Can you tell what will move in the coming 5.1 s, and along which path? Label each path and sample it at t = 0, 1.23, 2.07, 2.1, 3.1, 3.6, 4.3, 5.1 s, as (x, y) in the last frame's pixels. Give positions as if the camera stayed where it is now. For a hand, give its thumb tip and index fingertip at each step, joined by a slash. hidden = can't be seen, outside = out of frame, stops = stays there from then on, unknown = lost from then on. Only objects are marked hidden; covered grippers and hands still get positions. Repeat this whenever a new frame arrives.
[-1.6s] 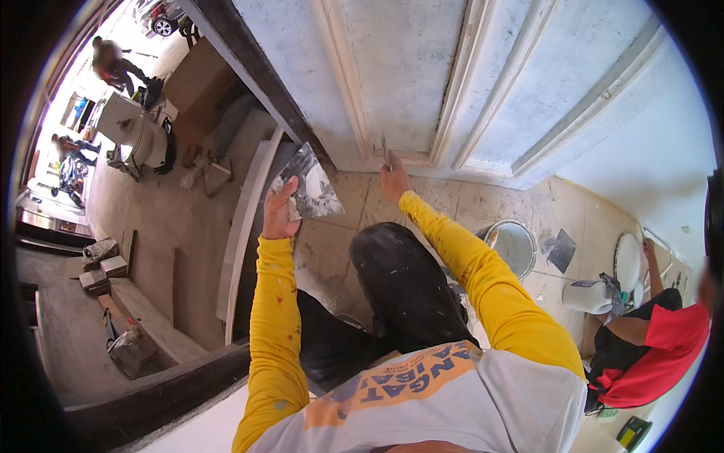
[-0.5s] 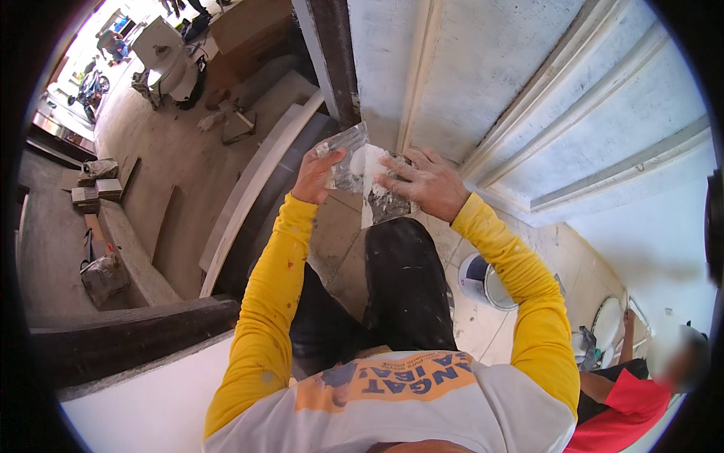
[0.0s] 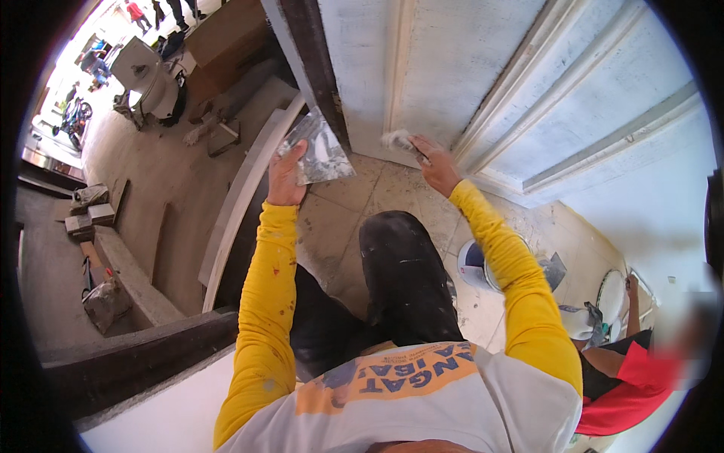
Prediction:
wide metal putty scraper: (316, 153) (332, 155) (330, 163) (329, 164) (333, 159) stops
dark stained metal putty scraper: (400, 142) (393, 154) (394, 168) (394, 168) (418, 157) (407, 137) (398, 166) (404, 139)
left hand: (309, 153)/(311, 135) (320, 153)/(322, 139) (320, 159)/(323, 144) (319, 159)/(322, 143) (326, 157)/(328, 142) (323, 154)/(327, 140) stops
right hand: (414, 155)/(411, 144) (383, 158)/(390, 147) (397, 154)/(397, 155) (398, 153)/(398, 155) (423, 162)/(421, 151) (405, 151)/(409, 138) (398, 172)/(402, 161) (406, 120)/(406, 124)

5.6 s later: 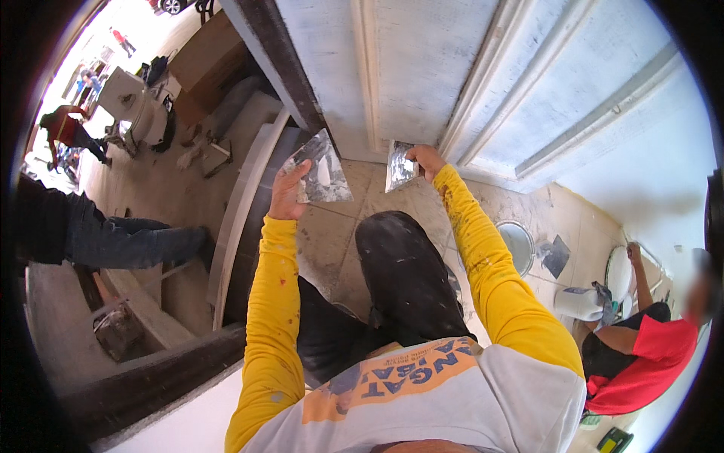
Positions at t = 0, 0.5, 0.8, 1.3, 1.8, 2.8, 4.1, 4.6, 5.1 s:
wide metal putty scraper: (318, 171) (326, 166) (317, 139) (297, 158) (300, 157) (304, 158) (308, 159) (314, 163) (315, 163)
dark stained metal putty scraper: (400, 165) (365, 157) (375, 174) (407, 152) (407, 150) (407, 150) (408, 152) (395, 153) (373, 150)
left hand: (311, 172)/(314, 151) (316, 153)/(324, 144) (302, 134)/(304, 126) (282, 155)/(275, 144) (284, 155)/(283, 140) (293, 153)/(294, 139) (297, 156)/(299, 139) (311, 168)/(306, 142) (311, 161)/(310, 139)
right hand: (408, 153)/(408, 155) (386, 179)/(359, 170) (397, 194)/(374, 182) (402, 172)/(397, 153) (395, 169)/(393, 152) (396, 169)/(391, 148) (395, 167)/(393, 148) (398, 176)/(385, 156) (399, 173)/(368, 159)

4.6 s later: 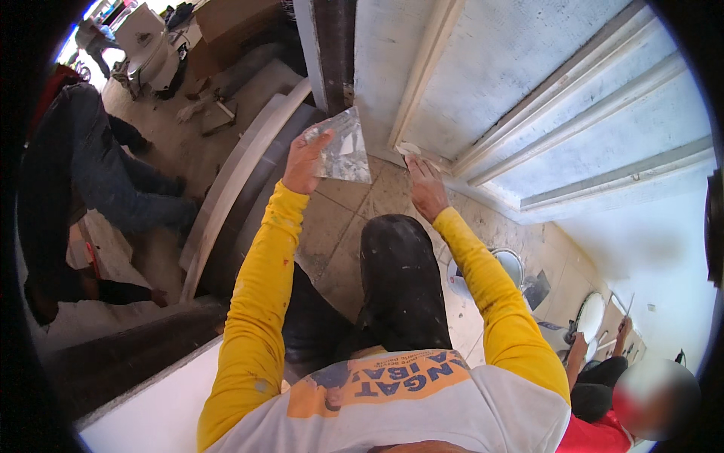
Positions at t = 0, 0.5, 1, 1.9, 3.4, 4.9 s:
dark stained metal putty scraper: (417, 157) (402, 150) (422, 165) (424, 158) stops
left hand: (336, 152)/(337, 124) (341, 146)/(344, 122) (330, 127)/(333, 116) (335, 133)/(341, 125) (343, 140)/(347, 131) (340, 140)/(347, 130)

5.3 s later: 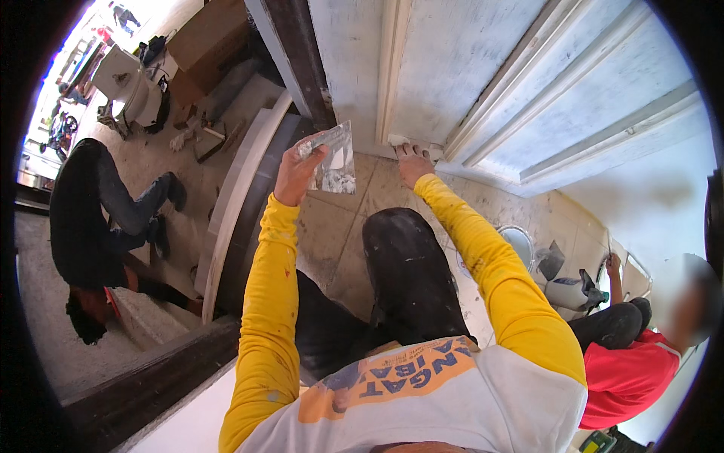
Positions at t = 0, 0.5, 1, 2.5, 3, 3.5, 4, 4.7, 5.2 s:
wide metal putty scraper: (331, 160) (329, 159) (330, 160) (336, 165) (332, 166) (337, 166) (337, 167) (330, 170) (325, 203)
dark stained metal putty scraper: (416, 148) (415, 148) (399, 141) (414, 148) (413, 145) (418, 151) (415, 146) (413, 150) (359, 179)
left hand: (326, 147)/(330, 136) (323, 148)/(327, 136) (326, 147)/(331, 135) (334, 152)/(337, 141) (329, 153)/(334, 142) (333, 151)/(338, 142) (335, 152)/(339, 142) (323, 157)/(326, 145) (323, 209)/(322, 183)
right hand: (403, 164)/(401, 149) (402, 162)/(402, 142) (401, 142)/(403, 139) (403, 169)/(400, 146) (401, 164)/(399, 142) (403, 164)/(404, 144) (400, 163)/(398, 141) (410, 169)/(399, 148) (390, 204)/(356, 201)

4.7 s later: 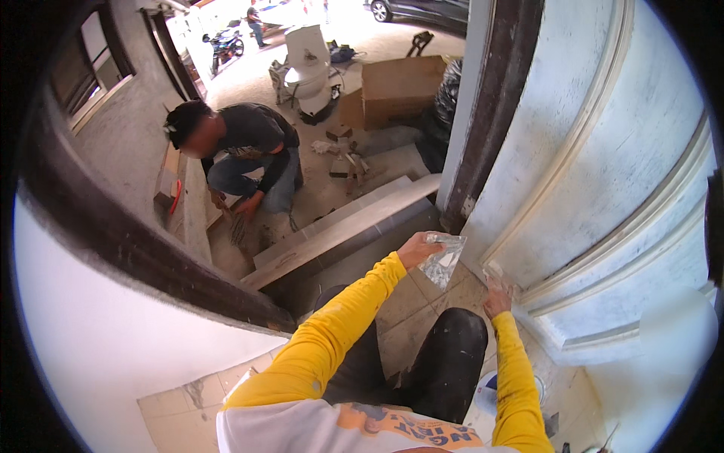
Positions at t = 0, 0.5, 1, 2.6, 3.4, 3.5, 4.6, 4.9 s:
wide metal putty scraper: (442, 258) (439, 275) (411, 241) (394, 223) (393, 220) stops
dark stained metal putty scraper: (499, 282) (472, 274) (536, 267) (439, 264) (448, 269) stops
left hand: (445, 246)/(450, 240) (438, 278)/(444, 262) (381, 229)/(403, 220) (390, 209)/(397, 211) (389, 206)/(397, 207) (389, 207)/(397, 207) (385, 201)/(394, 201) (387, 201)/(396, 201)
right hand: (489, 295)/(490, 275) (476, 302)/(463, 285) (552, 283)/(537, 265) (444, 276)/(444, 273) stops

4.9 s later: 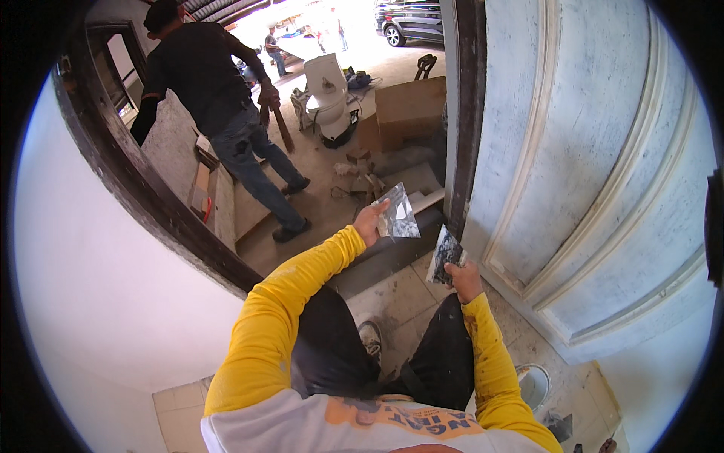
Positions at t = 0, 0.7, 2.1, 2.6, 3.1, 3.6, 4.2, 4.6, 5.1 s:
wide metal putty scraper: (396, 214) (395, 214) (396, 210) (388, 210) (413, 193) (432, 223) (417, 218) stops
dark stained metal putty scraper: (445, 256) (445, 257) (448, 257) (455, 246) (450, 241) (448, 238) (506, 248) (498, 278) (500, 278)
left hand: (389, 201)/(397, 203) (388, 201)/(396, 203) (388, 195)/(395, 196) (377, 198)/(388, 196) (399, 196)/(405, 196) (422, 231)/(434, 217) (408, 224)/(417, 219) stops
right hand: (446, 264)/(448, 264) (447, 265)/(447, 264) (448, 267)/(453, 261) (454, 252)/(450, 249) (466, 253)/(455, 245) (462, 247)/(455, 239) (510, 259)/(508, 249) (489, 289)/(496, 273) (490, 286)/(501, 273)

